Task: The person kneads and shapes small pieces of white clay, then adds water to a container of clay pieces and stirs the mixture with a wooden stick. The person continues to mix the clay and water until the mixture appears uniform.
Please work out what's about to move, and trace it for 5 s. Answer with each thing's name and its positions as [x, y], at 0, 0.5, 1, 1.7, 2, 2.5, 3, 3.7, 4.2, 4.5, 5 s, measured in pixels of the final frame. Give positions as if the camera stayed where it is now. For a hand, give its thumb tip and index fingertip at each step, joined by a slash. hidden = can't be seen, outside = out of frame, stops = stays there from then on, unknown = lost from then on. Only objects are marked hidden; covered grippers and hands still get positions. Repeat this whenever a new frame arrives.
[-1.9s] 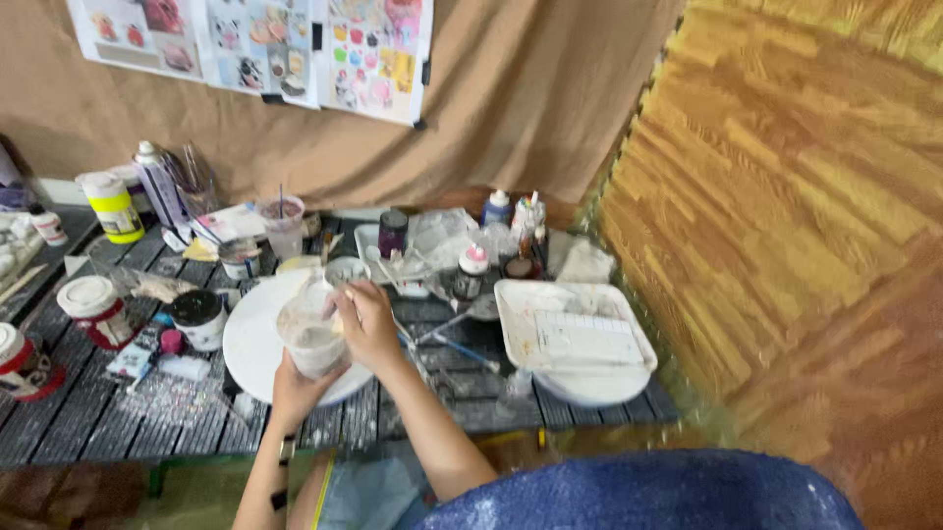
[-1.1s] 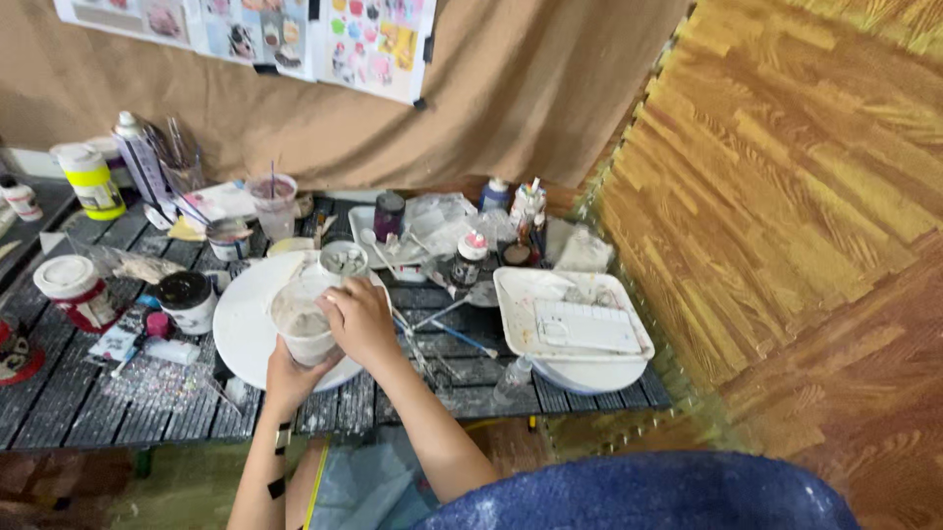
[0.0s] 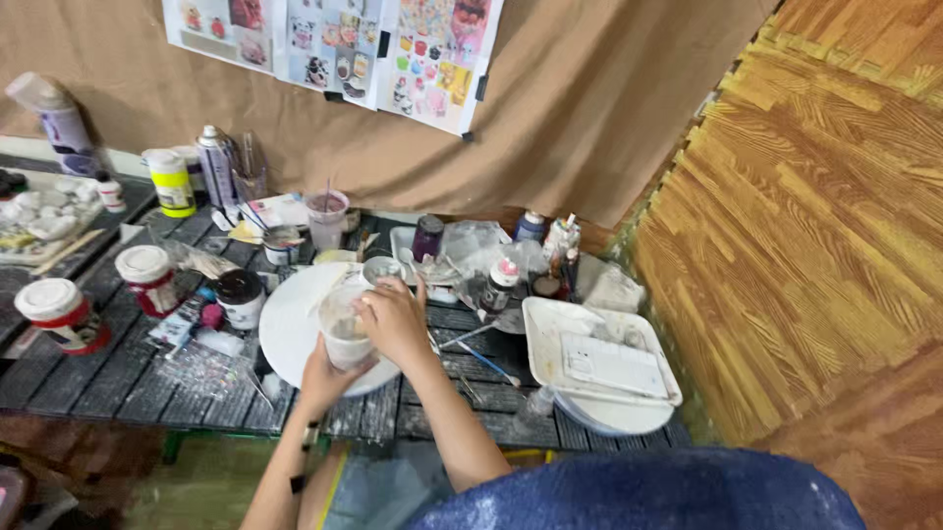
clear plastic cup of clay mixture: [346, 328] [345, 323] [347, 346] [344, 344] [344, 349] [348, 344] [343, 348] [349, 343] [351, 344] [348, 347] [356, 355]
flat wooden spatula: hidden hidden [361, 330] [348, 344] [351, 344] hidden hidden hidden hidden [361, 348] hidden
right hand: [357, 317]/[363, 321] [360, 321]/[364, 320] [364, 317]/[366, 319] [351, 328]/[351, 325] [360, 319]/[361, 323] [354, 335]/[356, 333] [348, 342]/[344, 336] [359, 341]/[362, 335] [362, 341]/[364, 335] [370, 345]/[368, 340] [358, 350]/[360, 349]

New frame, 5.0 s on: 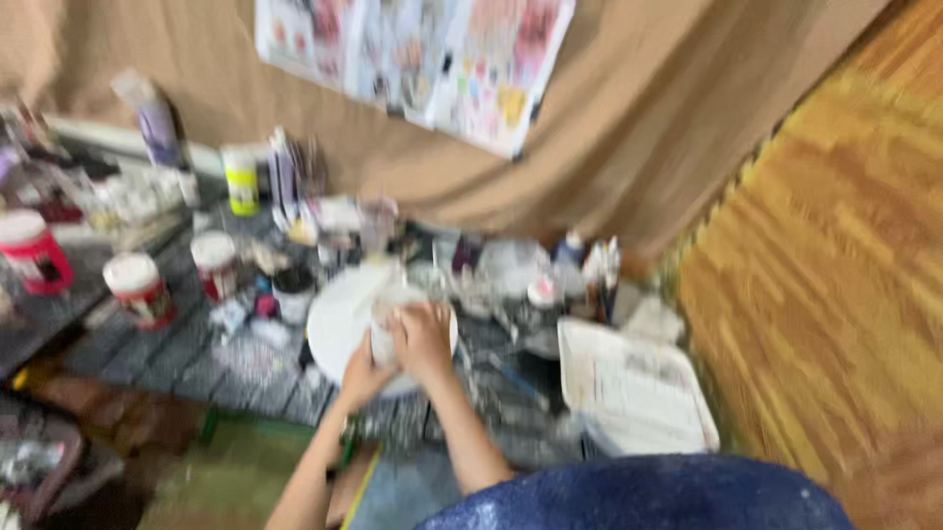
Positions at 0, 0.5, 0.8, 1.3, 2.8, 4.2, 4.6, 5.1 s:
clear plastic cup of clay mixture: [390, 327] [392, 326] [392, 312] [395, 313] [396, 307] [389, 289] stops
flat wooden spatula: hidden hidden hidden [415, 307] [441, 301] [488, 293] [481, 293] [493, 303]
round white turntable: [380, 330] [380, 330] [380, 330] [380, 330] [380, 330] [380, 330] [376, 314] [380, 309]
left hand: [404, 358]/[383, 321] [407, 349]/[386, 313] [409, 356]/[386, 312] [412, 351]/[388, 310] [414, 347]/[379, 308] [418, 370]/[405, 342] [421, 380]/[414, 356] [416, 379]/[408, 358]
right hand: [395, 320]/[396, 320] [407, 312]/[406, 311] [398, 310]/[402, 304] [407, 307]/[410, 311] [484, 323]/[473, 320] [504, 331]/[505, 325] [492, 334]/[501, 334] [516, 348]/[524, 350]

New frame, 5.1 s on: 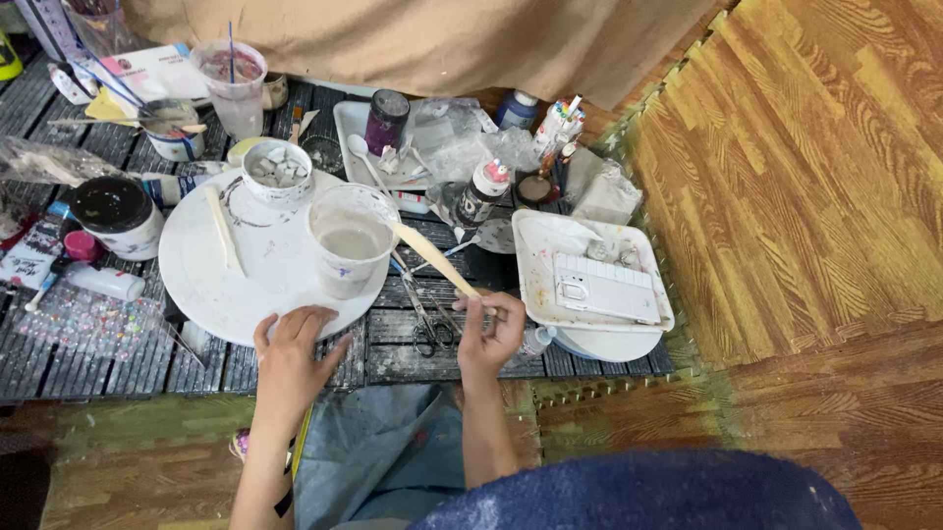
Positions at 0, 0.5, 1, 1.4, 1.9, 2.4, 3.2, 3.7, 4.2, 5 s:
flat wooden spatula: [445, 268] [439, 283] [400, 316] [397, 310] [401, 318] stops
thin white-handled brush: [442, 253] [442, 253] [442, 253] [442, 253] [442, 253] [446, 249] [417, 238] [349, 304] [304, 306] [321, 310]
left hand: [347, 343]/[331, 318] [302, 340]/[291, 328] [268, 351]/[258, 344] [275, 362]/[266, 351] [285, 367]/[277, 351] [284, 361]/[275, 345] [294, 340]/[285, 327] [294, 289]/[288, 272] [225, 277]/[229, 268] [313, 280]/[303, 264]
right hand: [476, 297]/[486, 299] [465, 315]/[475, 317] [405, 341]/[421, 347] [404, 329]/[420, 333] [407, 277]/[411, 271] [412, 264]/[424, 261] [437, 260]/[423, 255] [399, 297]/[393, 290] [373, 301]/[371, 301] [315, 271]/[296, 234]

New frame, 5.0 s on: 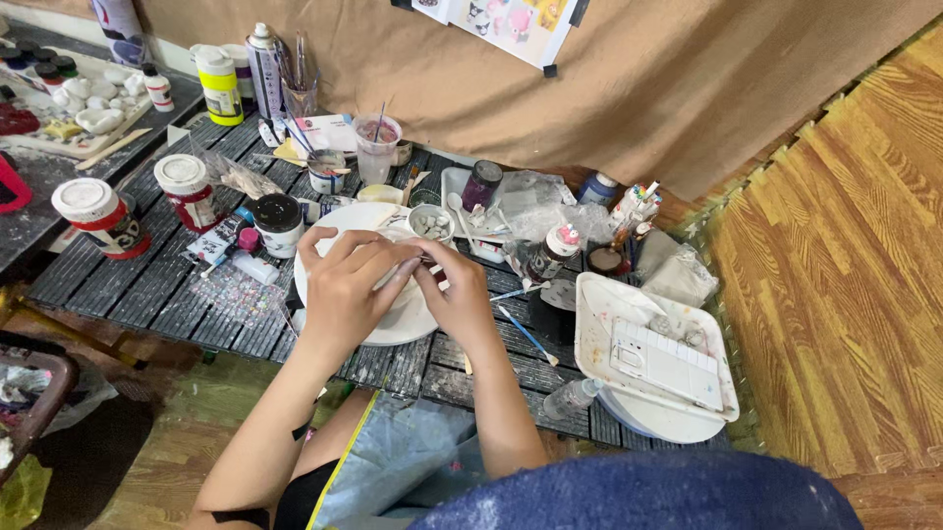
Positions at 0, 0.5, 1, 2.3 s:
thin white-handled brush: [423, 261] [412, 264] [422, 270] [400, 276]
left hand: [412, 264]/[409, 249] [409, 320]/[372, 254] [411, 306]/[379, 260] [410, 316]/[383, 278]
right hand: [412, 263]/[407, 232] [420, 252]/[414, 253] [417, 269]/[417, 267] [417, 260]/[417, 259]

